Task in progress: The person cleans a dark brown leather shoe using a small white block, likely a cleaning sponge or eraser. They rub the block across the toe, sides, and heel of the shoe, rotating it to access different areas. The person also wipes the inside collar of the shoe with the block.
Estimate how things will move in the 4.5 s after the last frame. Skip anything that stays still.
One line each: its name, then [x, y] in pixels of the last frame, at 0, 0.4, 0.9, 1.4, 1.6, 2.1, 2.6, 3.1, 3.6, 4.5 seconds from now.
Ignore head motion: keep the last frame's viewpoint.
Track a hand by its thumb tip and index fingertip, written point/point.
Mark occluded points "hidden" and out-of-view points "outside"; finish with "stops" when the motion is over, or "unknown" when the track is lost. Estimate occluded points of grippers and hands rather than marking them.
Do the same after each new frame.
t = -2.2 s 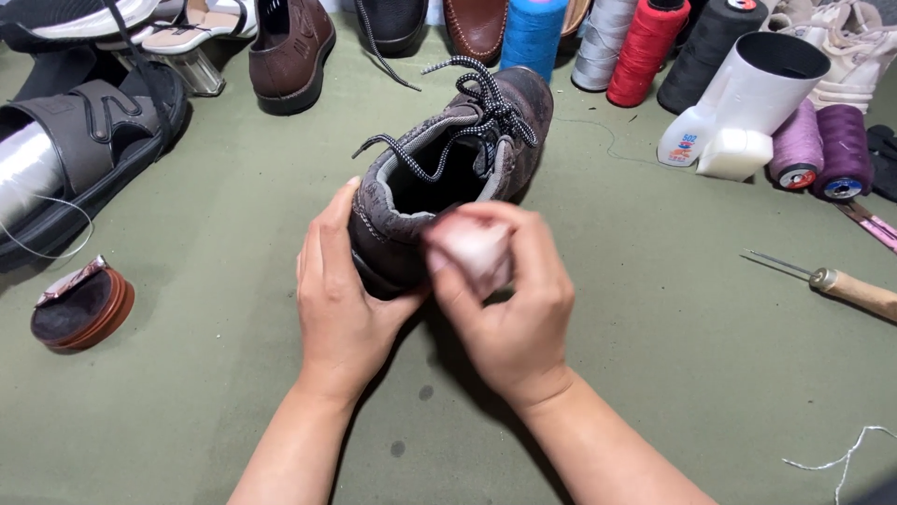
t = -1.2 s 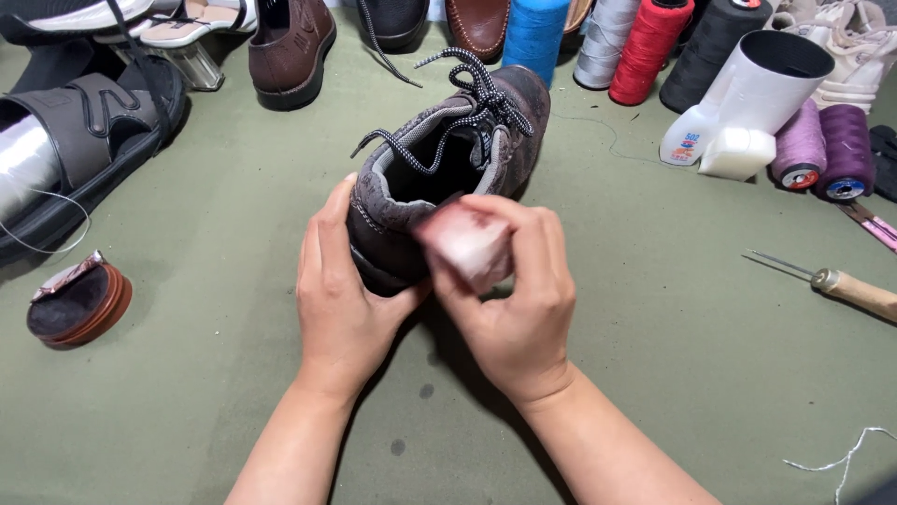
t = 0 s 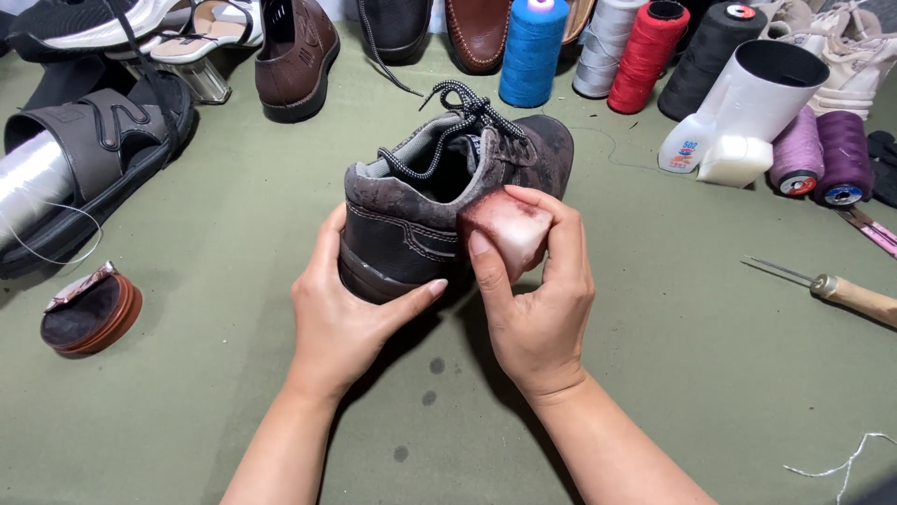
dark brown lace-up leather shoe: [455, 194] [455, 195] [455, 195] [455, 184] [452, 185] [435, 202] [446, 179] [436, 164] [433, 197] [451, 191]
stained white sponge block: [507, 230] [482, 242] [467, 249] [380, 252] [427, 247] [488, 162] [454, 219] [412, 204] [465, 202] [436, 236]
left hand: [438, 283]/[363, 200] [436, 290]/[362, 198] [437, 298]/[364, 202] [406, 291]/[361, 198] [426, 298]/[361, 201] [439, 295]/[358, 195] stops
right hand: [482, 235]/[515, 199] [453, 247]/[486, 207] [434, 257]/[467, 218] [381, 271]/[382, 207] [410, 275]/[420, 225] [465, 184]/[491, 145] [435, 239]/[456, 212] [395, 225]/[412, 206] [464, 230]/[469, 193] [445, 261]/[446, 229]

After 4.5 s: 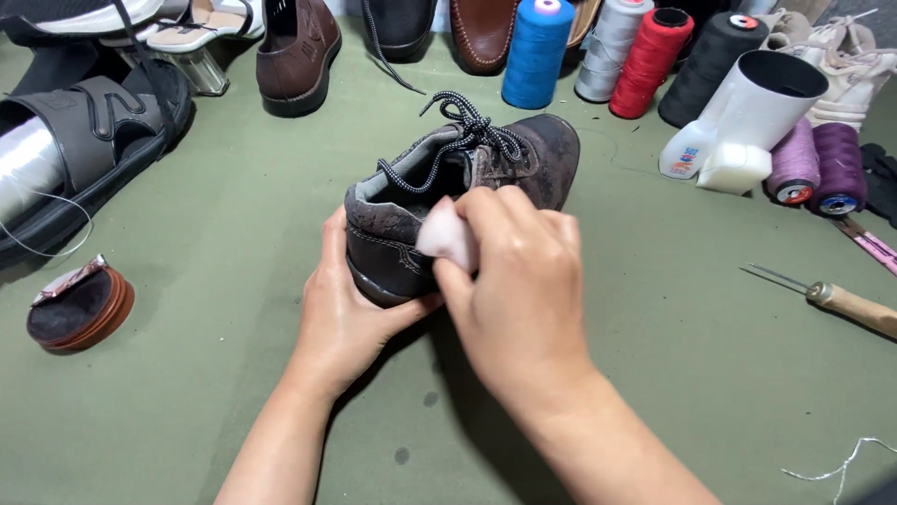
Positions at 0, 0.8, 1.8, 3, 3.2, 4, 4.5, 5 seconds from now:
stained white sponge block: [446, 234] [478, 225] [448, 247] [489, 235] [495, 235] [504, 230] [499, 221] [509, 224]
right hand: [454, 261]/[456, 228] [471, 250]/[484, 224] [431, 268]/[446, 251] [469, 244]/[495, 228] [476, 245]/[504, 219] [488, 240]/[507, 219] [487, 227]/[499, 208] [495, 229]/[505, 211]

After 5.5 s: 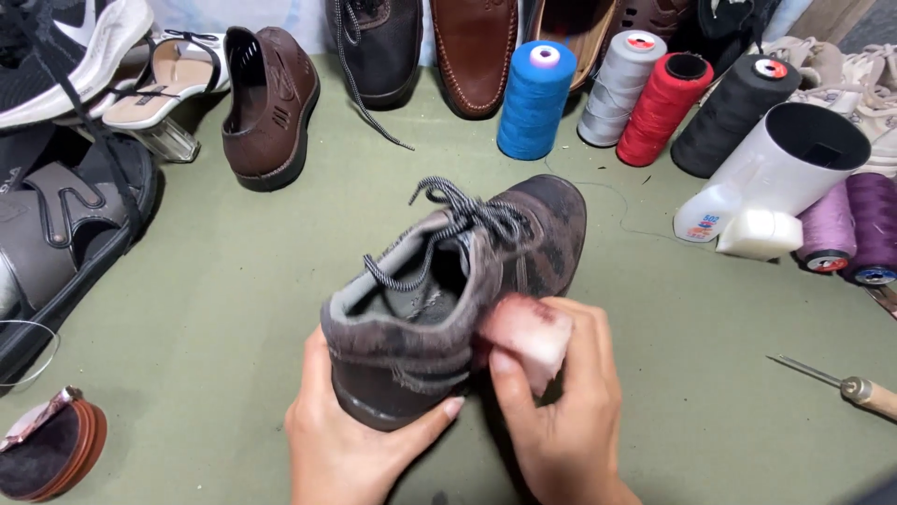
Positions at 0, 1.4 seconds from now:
dark brown lace-up leather shoe: [451, 292] [473, 299]
stained white sponge block: [528, 338] [600, 365]
left hand: [455, 402]/[354, 316] [398, 278]/[401, 309]
right hand: [507, 355]/[531, 315] [581, 385]/[594, 340]

